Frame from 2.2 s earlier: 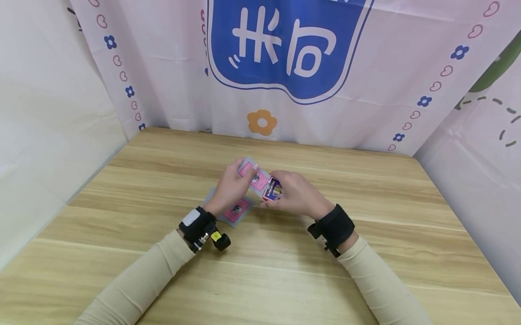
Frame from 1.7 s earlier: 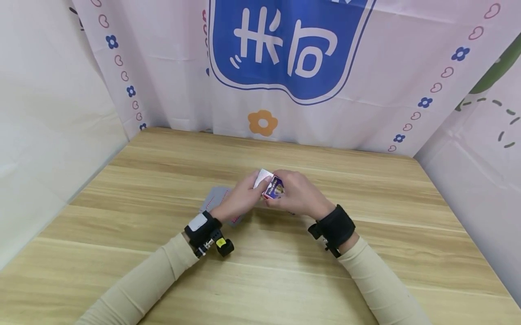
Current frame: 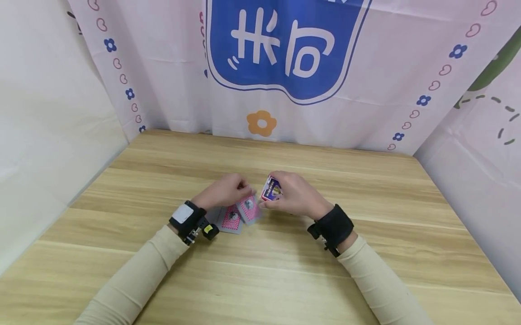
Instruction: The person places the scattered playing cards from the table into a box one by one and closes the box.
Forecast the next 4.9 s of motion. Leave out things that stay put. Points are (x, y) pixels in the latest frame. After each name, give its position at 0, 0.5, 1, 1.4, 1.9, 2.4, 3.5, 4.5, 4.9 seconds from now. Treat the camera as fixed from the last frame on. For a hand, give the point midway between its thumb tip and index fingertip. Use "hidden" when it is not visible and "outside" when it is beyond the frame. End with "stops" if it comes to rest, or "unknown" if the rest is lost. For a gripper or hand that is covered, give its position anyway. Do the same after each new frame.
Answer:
pink-backed playing card: (249, 207) (252, 179) (251, 180) (258, 181) (266, 183) hidden hidden hidden hidden
pink-backed playing card: (233, 218) (233, 218) (233, 218) (233, 218) (233, 218) (233, 218) (241, 203) (250, 181) (258, 184)
left hand: (243, 193) (243, 162) (243, 162) (249, 168) (256, 177) (258, 187) (240, 198) (246, 172) (256, 181)

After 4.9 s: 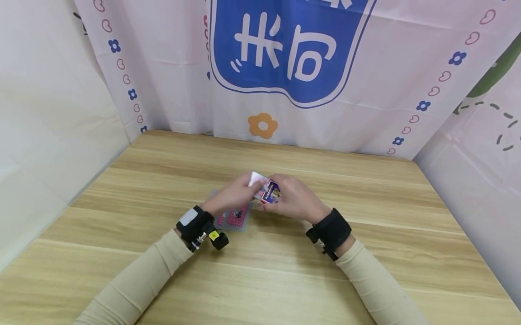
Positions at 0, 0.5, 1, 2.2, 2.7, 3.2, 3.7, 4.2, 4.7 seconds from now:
pink-backed playing card: (238, 215) (238, 215) (238, 215) (239, 213) (245, 183) (253, 181) (264, 185) hidden hidden
left hand: (257, 182) (255, 186) (258, 189) (240, 209) (243, 175) (247, 172) (259, 185) (259, 189) (239, 200)

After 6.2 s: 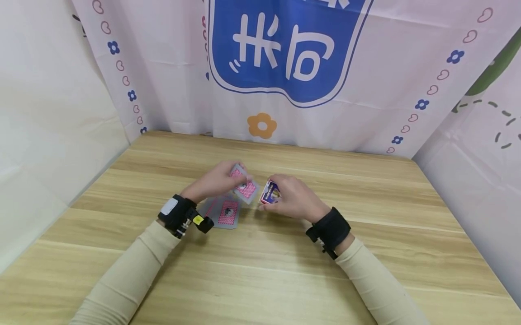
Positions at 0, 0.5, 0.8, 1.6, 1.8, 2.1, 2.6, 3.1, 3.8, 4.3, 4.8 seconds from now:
pink-backed playing card: (244, 184) (248, 184) (249, 186) (263, 186) hidden hidden hidden hidden hidden hidden hidden
pink-backed playing card: (229, 212) (229, 212) (229, 212) (229, 212) (229, 212) (229, 212) (229, 213) (234, 206) (245, 183) (250, 179) (250, 180)
left hand: (241, 178) (245, 178) (246, 179) (252, 182) (256, 192) (244, 198) (231, 207) (238, 202) (246, 178) (247, 174) (247, 173)

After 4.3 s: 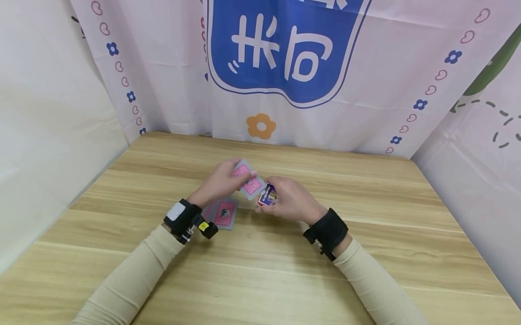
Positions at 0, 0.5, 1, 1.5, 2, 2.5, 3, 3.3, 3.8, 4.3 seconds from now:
pink-backed playing card: (249, 180) (249, 180) (259, 184) (261, 185) hidden hidden hidden hidden hidden hidden
pink-backed playing card: (225, 213) (225, 213) (225, 213) (225, 213) (225, 213) (225, 213) (225, 214) (233, 204) (235, 186) (245, 180)
left hand: (246, 174) (246, 174) (255, 184) (258, 188) (259, 187) (239, 189) (226, 206) (234, 200) (235, 180) (244, 174)

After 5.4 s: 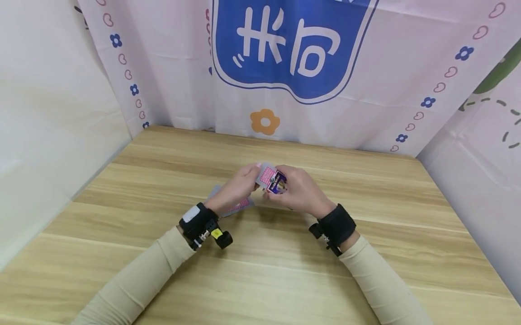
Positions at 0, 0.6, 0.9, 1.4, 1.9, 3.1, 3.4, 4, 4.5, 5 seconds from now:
purple playing card box: (278, 183) (277, 183) (276, 185) (274, 187) (274, 188) (271, 191) stops
pink-backed playing card: (239, 206) (239, 206) (237, 202) (233, 206) (243, 183) (249, 170) (253, 172) stops
left hand: (259, 171) (254, 180) (238, 202) (235, 204) (247, 176) (247, 156) (249, 159) (249, 167) (246, 166) (238, 158)
right hand: (262, 189) (260, 186) (259, 190) (258, 192) (258, 193) (255, 195) (253, 197) (255, 192) stops

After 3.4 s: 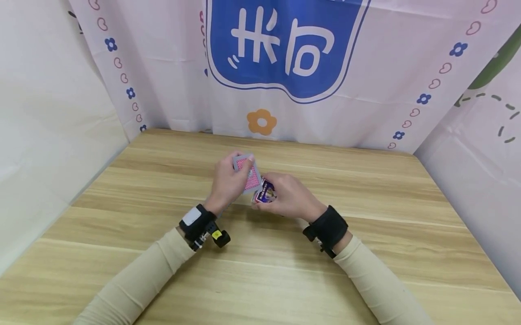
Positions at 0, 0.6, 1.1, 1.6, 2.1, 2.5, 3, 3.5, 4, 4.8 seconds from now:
purple playing card box: (266, 192) (268, 188) (265, 189) (266, 190) (279, 188) (279, 183) (280, 181) (276, 185) (277, 184) (272, 189)
pink-backed playing card: (248, 172) (254, 171) (251, 171) (251, 173) (260, 176) (260, 172) (269, 176) hidden hidden hidden
pink-backed playing card: (215, 205) (215, 205) (215, 205) (215, 205) (215, 205) (215, 205) (215, 205) (215, 205) (220, 204) (228, 213)
left hand: (246, 160) (245, 167) (242, 166) (234, 159) (248, 175) (251, 176) (253, 173) (260, 174) (229, 195) (228, 205)
right hand: (250, 198) (252, 192) (250, 193) (251, 192) (261, 191) (262, 188) (263, 186) (260, 189) (260, 188) (257, 192)

